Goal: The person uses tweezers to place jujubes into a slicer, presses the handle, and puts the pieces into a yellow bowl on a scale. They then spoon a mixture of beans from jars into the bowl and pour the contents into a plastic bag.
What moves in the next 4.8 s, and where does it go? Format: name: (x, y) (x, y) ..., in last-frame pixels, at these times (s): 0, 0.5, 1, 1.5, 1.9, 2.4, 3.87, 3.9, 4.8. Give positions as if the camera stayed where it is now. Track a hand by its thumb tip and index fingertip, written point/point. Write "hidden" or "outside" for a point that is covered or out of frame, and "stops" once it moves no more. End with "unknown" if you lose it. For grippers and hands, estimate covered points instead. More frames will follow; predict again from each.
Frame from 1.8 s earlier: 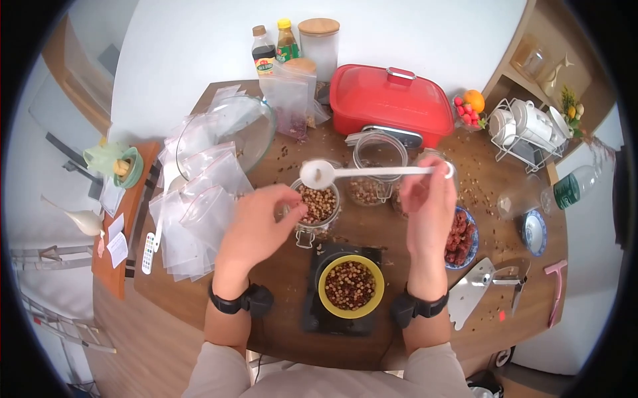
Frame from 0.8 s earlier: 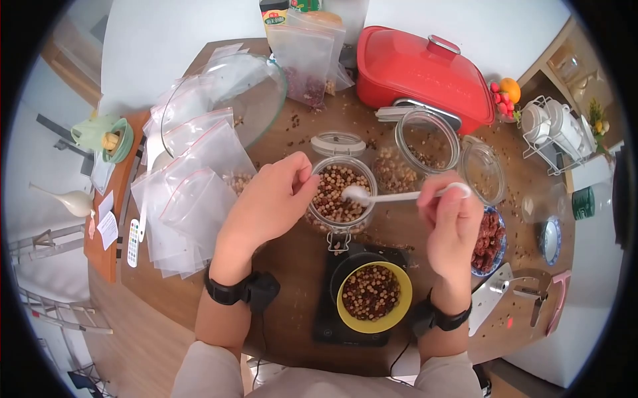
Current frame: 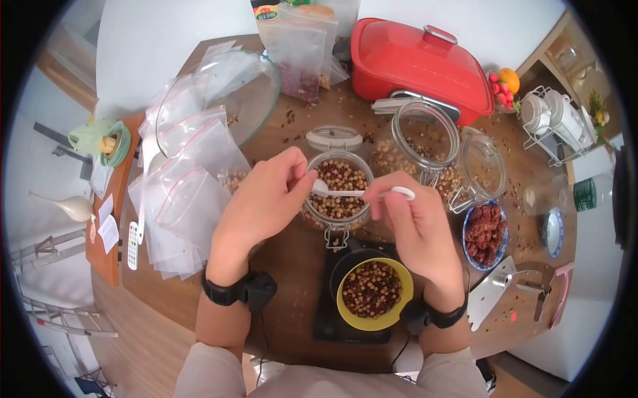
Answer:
white long-handled spoon: (359, 193) (377, 186) (403, 175) (414, 167) (439, 204) (429, 249) (359, 198) (360, 197) (434, 183)
left hand: (312, 176)/(290, 182) (310, 173)/(291, 177) (312, 159)/(298, 169) (285, 141)/(311, 147) (238, 194)/(321, 153) (256, 185)/(321, 157) (316, 168)/(306, 174) (316, 168)/(306, 175) unknown
right hand: (385, 190)/(369, 197) (434, 154)/(411, 172) (480, 153)/(456, 163) (503, 155)/(477, 160) (520, 152)/(499, 165) (492, 189)/(445, 237) (398, 177)/(375, 196) (400, 175)/(377, 194) (517, 157)/(498, 158)

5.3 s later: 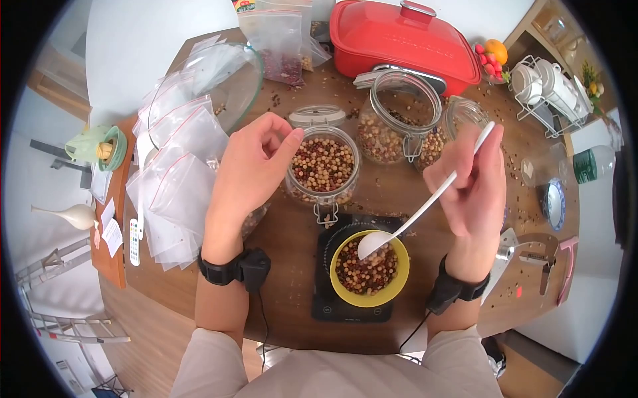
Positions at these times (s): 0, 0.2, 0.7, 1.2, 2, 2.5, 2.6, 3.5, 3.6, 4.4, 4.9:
white long-handled spoon: (429, 202) (425, 210) (441, 177) (427, 157) (347, 142) (314, 119) stops
clip-top glass jar of mixed beans: (322, 167) (322, 167) (322, 167) (323, 166) (318, 146) (306, 129) (306, 127) (304, 121) stops
yellow bowl: (369, 269) (369, 269) (369, 269) (369, 269) (369, 269) (369, 269) (369, 269) (369, 269) (369, 269) (383, 251) (379, 191)
clear zip bag with beans: (254, 217) (254, 217) hidden hidden hidden hidden hidden (232, 242) (248, 250) (284, 247) (297, 232)
left hand: (296, 133)/(286, 144) (297, 134)/(287, 144) (325, 189)/(302, 183) (325, 206)/(295, 188) (324, 178)/(300, 165) (312, 151)/(284, 143) (311, 148)/(287, 142) (206, 271)/(204, 271) (231, 286)/(224, 282) (252, 246)/(239, 233) (260, 223)/(242, 221)
right hand: (499, 122)/(461, 172) (508, 130)/(458, 192) (540, 135)/(503, 176) (531, 141)/(490, 151) (384, 149)/(389, 129) (404, 131)/(411, 129) (421, 125)/(420, 122) (420, 346)/(407, 310) (372, 352)/(376, 326) (429, 244)/(429, 261) (447, 168)/(441, 203)

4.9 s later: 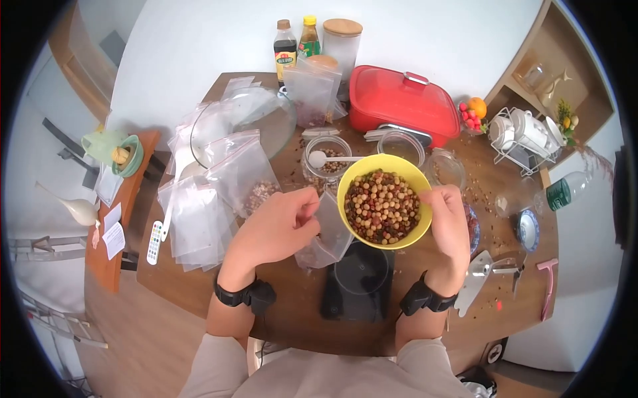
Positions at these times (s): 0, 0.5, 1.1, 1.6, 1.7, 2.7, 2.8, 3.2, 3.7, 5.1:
yellow bowl: (385, 201) (382, 196) (377, 197) (372, 195) (372, 194) (373, 193) (373, 193) (373, 193) hidden (367, 193)
clear zip bag with beans: (325, 235) (334, 224) (334, 227) stops
left hand: (306, 222)/(297, 217) (319, 218)/(310, 211) stops
right hand: (422, 189)/(420, 211) (410, 182)/(419, 205) (400, 185)/(425, 206) (391, 187)/(420, 206) (390, 187)/(419, 206) (387, 190)/(417, 205) stops

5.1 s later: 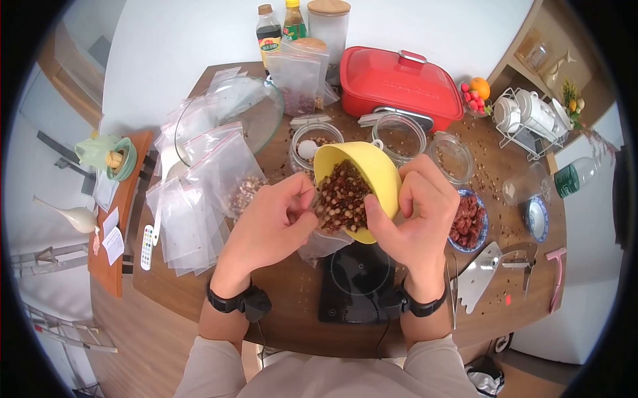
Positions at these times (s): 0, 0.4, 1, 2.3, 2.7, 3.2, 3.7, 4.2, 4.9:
yellow bowl: (358, 190) (358, 190) (357, 190) (362, 190) (361, 188) (348, 190) (359, 170) (357, 175) (455, 182)
clear zip bag with beans: (325, 234) (325, 234) (325, 233) (325, 226) (327, 224) (323, 227) (326, 225) (328, 223) (297, 217)
left hand: (308, 216)/(298, 209) (305, 215)/(296, 210) (305, 217)/(294, 212) (303, 219)/(291, 214) (304, 218)/(291, 215) (302, 215)/(293, 212) (300, 217)/(294, 211) (307, 213)/(308, 207) (277, 236)/(273, 228)
right hand: (372, 201)/(414, 210) (369, 202)/(413, 212) (367, 211)/(413, 220) (368, 231)/(414, 236) (382, 222)/(414, 234) (357, 217)/(412, 234) (377, 201)/(419, 214) (375, 209)/(415, 217) (477, 210)/(504, 232)

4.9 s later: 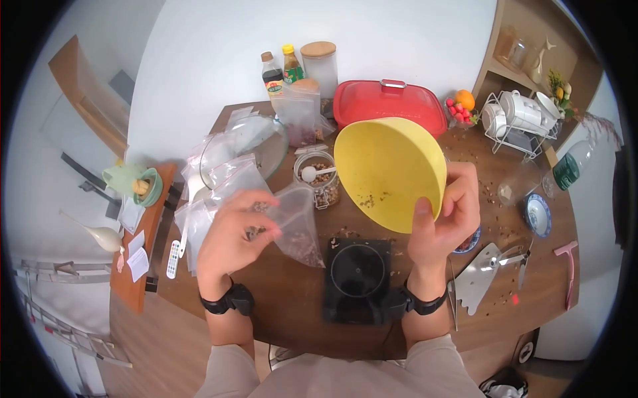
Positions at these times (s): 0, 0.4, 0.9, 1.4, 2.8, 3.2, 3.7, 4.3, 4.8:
yellow bowl: (390, 174) (402, 191) (347, 246) (357, 278) (354, 264) (351, 270) stops
clear zip bag with beans: (297, 225) (251, 232) stops
left hand: (276, 231)/(272, 225) (243, 212)/(237, 209) (255, 244)/(246, 232) (322, 278)/(318, 272) (322, 257)/(316, 261) (326, 271)/(319, 269) (325, 273)/(317, 273) (326, 274)/(318, 274) (322, 275)/(313, 278)
right hand: (410, 193)/(444, 208) (429, 194)/(456, 211) (376, 231)/(383, 210) (384, 258)/(384, 249) (388, 266)/(391, 262) (386, 270)/(387, 260) (382, 275)/(386, 264) (382, 277)/(387, 266) (379, 278)/(384, 269)

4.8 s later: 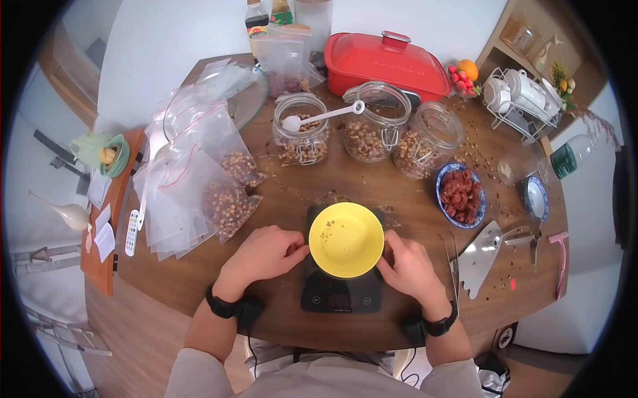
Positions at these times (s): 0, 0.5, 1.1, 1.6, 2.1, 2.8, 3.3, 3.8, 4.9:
white long-handled spoon: (324, 115) (324, 115) (324, 115) (305, 157) (338, 161) (318, 158) (318, 160) (306, 164) (328, 140)
clip-top glass jar of mixed beans: (301, 130) (301, 130) (295, 134) (307, 165) (309, 171) stops
left hand: (306, 250)/(295, 253) (299, 251)/(290, 252) (295, 252)/(287, 251) (293, 253)/(285, 249) (294, 253)/(284, 251) (299, 243)/(288, 245) (299, 243)/(288, 245) (300, 242)/(288, 245) (290, 222)/(282, 235)
right hand: (377, 255)/(383, 244) (381, 255)/(379, 245) (305, 152)/(304, 134) (305, 177)/(315, 172) (354, 152)/(371, 145) (319, 169)/(317, 157) (324, 159)/(321, 155) (310, 169)/(308, 167) (339, 143)/(333, 142)

